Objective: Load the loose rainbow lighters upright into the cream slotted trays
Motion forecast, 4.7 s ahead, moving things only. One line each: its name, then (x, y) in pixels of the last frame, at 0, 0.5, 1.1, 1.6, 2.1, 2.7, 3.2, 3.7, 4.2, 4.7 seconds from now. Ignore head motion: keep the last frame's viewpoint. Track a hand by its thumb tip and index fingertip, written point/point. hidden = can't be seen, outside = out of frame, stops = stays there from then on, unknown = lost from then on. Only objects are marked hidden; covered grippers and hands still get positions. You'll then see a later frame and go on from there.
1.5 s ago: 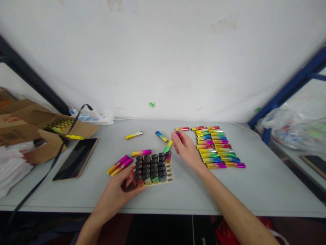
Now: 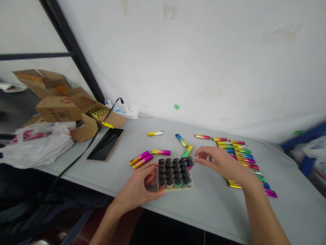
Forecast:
cream slotted tray packed with lighters: (175, 176) (178, 185) (171, 168) (169, 168) (169, 167) (169, 167) (174, 173) (163, 184) (161, 184) (167, 162)
magenta and gold lighter: (161, 152) (160, 152) (207, 141) (208, 148) (200, 153) (190, 160) (189, 165) (189, 165) hidden hidden
magenta and gold lighter: (139, 158) (139, 158) (139, 158) (139, 158) (139, 158) (139, 158) (139, 158) (140, 158) (163, 150) (189, 151)
magenta and gold lighter: (143, 161) (143, 161) (143, 161) (143, 161) (143, 161) (143, 161) (143, 161) (142, 163) (164, 154) (190, 156)
left hand: (163, 188)/(150, 185) (162, 197)/(158, 181) (162, 179)/(157, 168) (161, 179)/(154, 172) (161, 180)/(156, 169) (162, 180)/(158, 167) (163, 187)/(155, 185) (150, 201)/(145, 197) (149, 199)/(148, 186) (161, 175)/(153, 172)
right hand: (194, 159)/(194, 160) (163, 156)/(165, 151) (210, 133)/(205, 136) (200, 141)/(204, 155) unknown

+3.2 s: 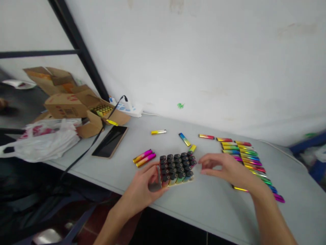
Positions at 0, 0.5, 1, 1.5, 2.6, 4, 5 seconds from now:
cream slotted tray packed with lighters: (177, 171) (166, 183) (164, 182) (170, 161) stops
magenta and gold lighter: (143, 156) (143, 156) (166, 149) (193, 151) (208, 153) (201, 154) (186, 161)
magenta and gold lighter: (146, 160) (145, 160) (167, 152) (193, 155) (201, 165) (201, 165) hidden
left hand: (166, 185)/(158, 183) (153, 199)/(148, 194) (151, 197)/(151, 183) (164, 173)/(156, 170) stops
right hand: (200, 169)/(199, 167) (143, 162)/(136, 159) (166, 154)/(161, 151) (192, 157)/(190, 152) (208, 145)/(201, 156) (198, 150)/(198, 154) (188, 164)/(187, 163)

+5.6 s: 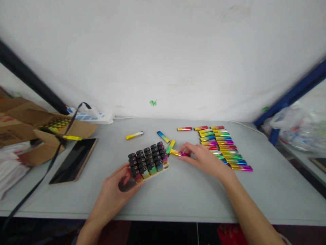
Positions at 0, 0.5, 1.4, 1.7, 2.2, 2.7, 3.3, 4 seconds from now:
magenta and gold lighter: (179, 154) (186, 149) (188, 143) (176, 158) (170, 161) (167, 162) (167, 163) hidden
left hand: (143, 180)/(134, 178) (142, 180)/(134, 175) (143, 180)/(133, 179) (142, 180)/(133, 180) (142, 180)/(133, 179) (141, 180)/(135, 171) (141, 182)/(136, 174) (142, 180)/(133, 171)
right hand: (179, 158)/(179, 155) (186, 139)/(183, 147) (181, 142)/(183, 149) (172, 156)/(179, 163) (168, 166)/(169, 165) (166, 166)/(176, 165) (165, 172)/(162, 147) (162, 172)/(156, 135)

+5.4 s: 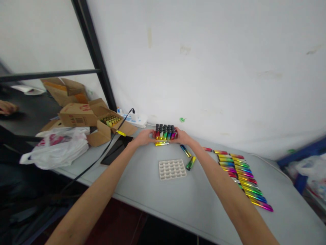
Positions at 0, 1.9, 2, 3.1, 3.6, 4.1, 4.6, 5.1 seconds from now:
cream slotted tray: (172, 169) (212, 195) (208, 191) (200, 167) (202, 167) (202, 168) (203, 171) (204, 170)
red and gold lighter: (206, 149) hidden (206, 146) (227, 154) (224, 152) (208, 152) (203, 154) (203, 155)
left hand: (160, 141)/(154, 138) (203, 206)/(212, 187) (198, 202)/(207, 186) (196, 173)/(196, 165) (194, 172)/(191, 164) (195, 171)/(193, 161) (195, 175)/(189, 163) (197, 174)/(189, 165)

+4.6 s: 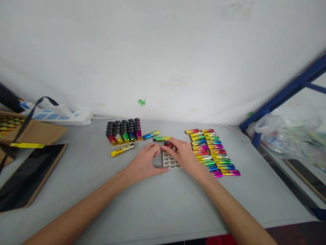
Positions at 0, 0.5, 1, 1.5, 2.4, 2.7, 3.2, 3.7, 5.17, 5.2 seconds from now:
red and gold lighter: (192, 131) (192, 131) (179, 137) (177, 134) (182, 139) (185, 139) (185, 138) (172, 146) (163, 148) (163, 148)
right hand: (162, 147)/(163, 146) (188, 133)/(187, 130) (181, 139)/(176, 137) (180, 136)/(175, 132) (183, 131)/(179, 130) (181, 132)/(181, 139) (179, 133)/(179, 141) (168, 145)/(172, 152) (209, 129)/(207, 130) (211, 129)/(208, 130)

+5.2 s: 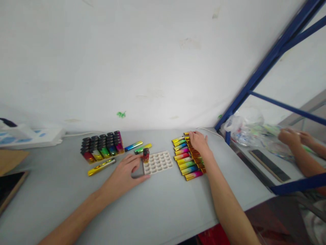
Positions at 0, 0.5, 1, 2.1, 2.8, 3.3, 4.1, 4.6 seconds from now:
red and gold lighter: (190, 133) (202, 134) (185, 130) (165, 151) (151, 159) (147, 163) stops
right hand: (190, 133)/(189, 135) (204, 136)/(204, 135) (186, 129)/(184, 129) (165, 140)/(162, 154) (149, 155)/(152, 163) (144, 166)/(149, 170) (197, 143)/(206, 142) (193, 150)/(204, 154)

